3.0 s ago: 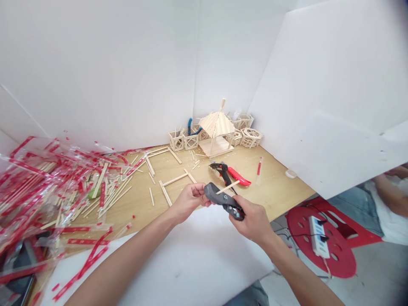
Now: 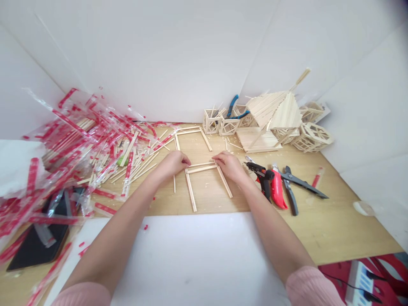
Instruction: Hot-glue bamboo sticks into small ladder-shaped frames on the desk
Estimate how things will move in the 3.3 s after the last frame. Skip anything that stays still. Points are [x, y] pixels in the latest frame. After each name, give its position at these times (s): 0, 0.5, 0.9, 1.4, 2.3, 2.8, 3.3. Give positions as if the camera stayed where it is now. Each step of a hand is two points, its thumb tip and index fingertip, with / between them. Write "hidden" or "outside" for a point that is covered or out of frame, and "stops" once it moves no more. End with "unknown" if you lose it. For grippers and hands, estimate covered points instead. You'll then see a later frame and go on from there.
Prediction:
short bamboo stick: [201, 164] [202, 163] [202, 163] [203, 164] [172, 156] [203, 135] [196, 135]
long bamboo chopstick: hidden hidden hidden hidden [129, 126] [188, 144] [146, 117]
left hand: [189, 166]/[192, 166] [189, 165]/[191, 166] [189, 165]/[191, 166] [188, 166]/[191, 166] [128, 136]/[129, 137] [186, 151]/[186, 153] [136, 126]/[143, 121]
right hand: [217, 160]/[212, 160] [217, 161]/[215, 162] [217, 159]/[215, 161] [216, 161]/[213, 162] [171, 154]/[170, 147] [207, 130]/[200, 132] [198, 138]/[197, 137]

